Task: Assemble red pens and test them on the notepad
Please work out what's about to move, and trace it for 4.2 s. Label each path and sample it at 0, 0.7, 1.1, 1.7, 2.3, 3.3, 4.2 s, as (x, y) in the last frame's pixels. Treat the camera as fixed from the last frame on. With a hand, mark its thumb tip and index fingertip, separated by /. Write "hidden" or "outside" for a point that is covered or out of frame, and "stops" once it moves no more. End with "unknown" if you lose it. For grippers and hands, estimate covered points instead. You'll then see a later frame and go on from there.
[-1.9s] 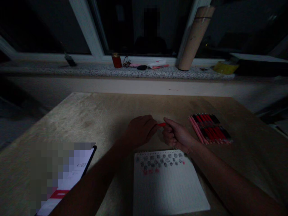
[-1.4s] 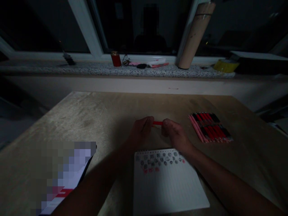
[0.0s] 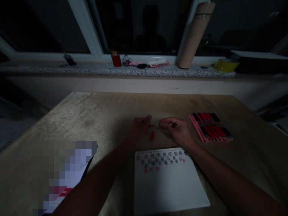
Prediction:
short red pen grip sleeve: (153, 136) (150, 136) (152, 131) (144, 131) (145, 136) stops
clear pen barrel with red cap: (164, 128) (177, 136) (177, 136) (177, 136) (177, 136) hidden (158, 135)
left hand: (151, 116)/(146, 130) (147, 134)/(148, 132) unknown
right hand: (160, 124)/(160, 125) (152, 141)/(157, 141) (157, 134)/(154, 135) (160, 131)/(159, 132) (176, 113)/(172, 118) (164, 130)/(165, 131) (159, 130)/(159, 131)

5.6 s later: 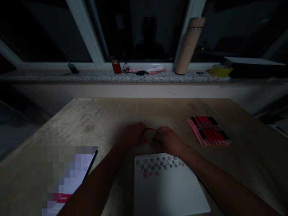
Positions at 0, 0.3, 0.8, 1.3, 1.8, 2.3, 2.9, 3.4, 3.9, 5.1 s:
right hand: (152, 144)/(154, 142) (157, 138)/(158, 138) (154, 141)/(156, 141) (153, 140)/(155, 140) (158, 134)/(161, 132) (162, 130)/(162, 131) (164, 131)/(162, 131) (160, 132)/(160, 133) stops

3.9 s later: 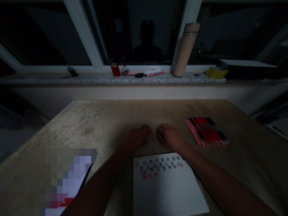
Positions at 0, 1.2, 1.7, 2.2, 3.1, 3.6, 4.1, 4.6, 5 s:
left hand: (147, 136)/(148, 132) (148, 133)/(148, 132) (147, 133)/(147, 132) (147, 134)/(148, 132) (148, 134)/(149, 133) (150, 135)/(150, 134) (153, 135)/(153, 136) stops

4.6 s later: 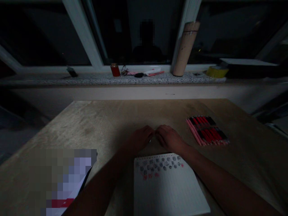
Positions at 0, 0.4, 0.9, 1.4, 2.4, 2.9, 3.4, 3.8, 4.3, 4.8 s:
right hand: (157, 135)/(156, 135) (157, 136)/(156, 136) (158, 136)/(158, 134) (160, 138)/(162, 137) (160, 138)/(156, 134) (161, 139)/(156, 135) (160, 138)/(156, 134) (160, 138)/(156, 134) (160, 140)/(156, 138) (159, 141)/(157, 139)

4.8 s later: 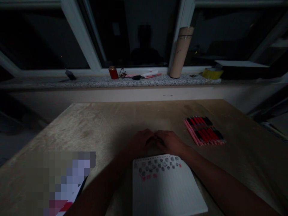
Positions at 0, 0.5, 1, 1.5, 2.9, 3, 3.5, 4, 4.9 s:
left hand: (153, 141)/(155, 139) (152, 141)/(155, 139) (150, 138)/(153, 136) (150, 138)/(152, 135) (148, 138)/(151, 133) (146, 136)/(149, 131) (141, 134)/(142, 133) (139, 134)/(141, 134) (144, 129)/(145, 129)
right hand: (157, 142)/(155, 141) (157, 142)/(155, 140) (157, 142)/(153, 139) (158, 142)/(153, 140) (159, 135)/(160, 129) (159, 135)/(161, 127) (161, 132)/(163, 124) (161, 131)/(161, 123) (163, 128)/(161, 122)

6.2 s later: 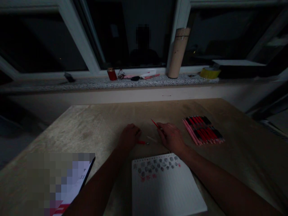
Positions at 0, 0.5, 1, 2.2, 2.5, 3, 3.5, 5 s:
red ink refill: (156, 125) (155, 126) (154, 128) (154, 132) stops
left hand: (140, 132)/(140, 133) (140, 127)/(142, 126) (140, 123)/(140, 122) (146, 127)/(144, 126) (147, 128)/(145, 127) (149, 130)/(148, 129) (150, 133)/(150, 133) (143, 136)/(144, 138)
right hand: (159, 131)/(157, 126) (159, 132)/(156, 127) (158, 133)/(154, 129) (157, 135)/(152, 132) stops

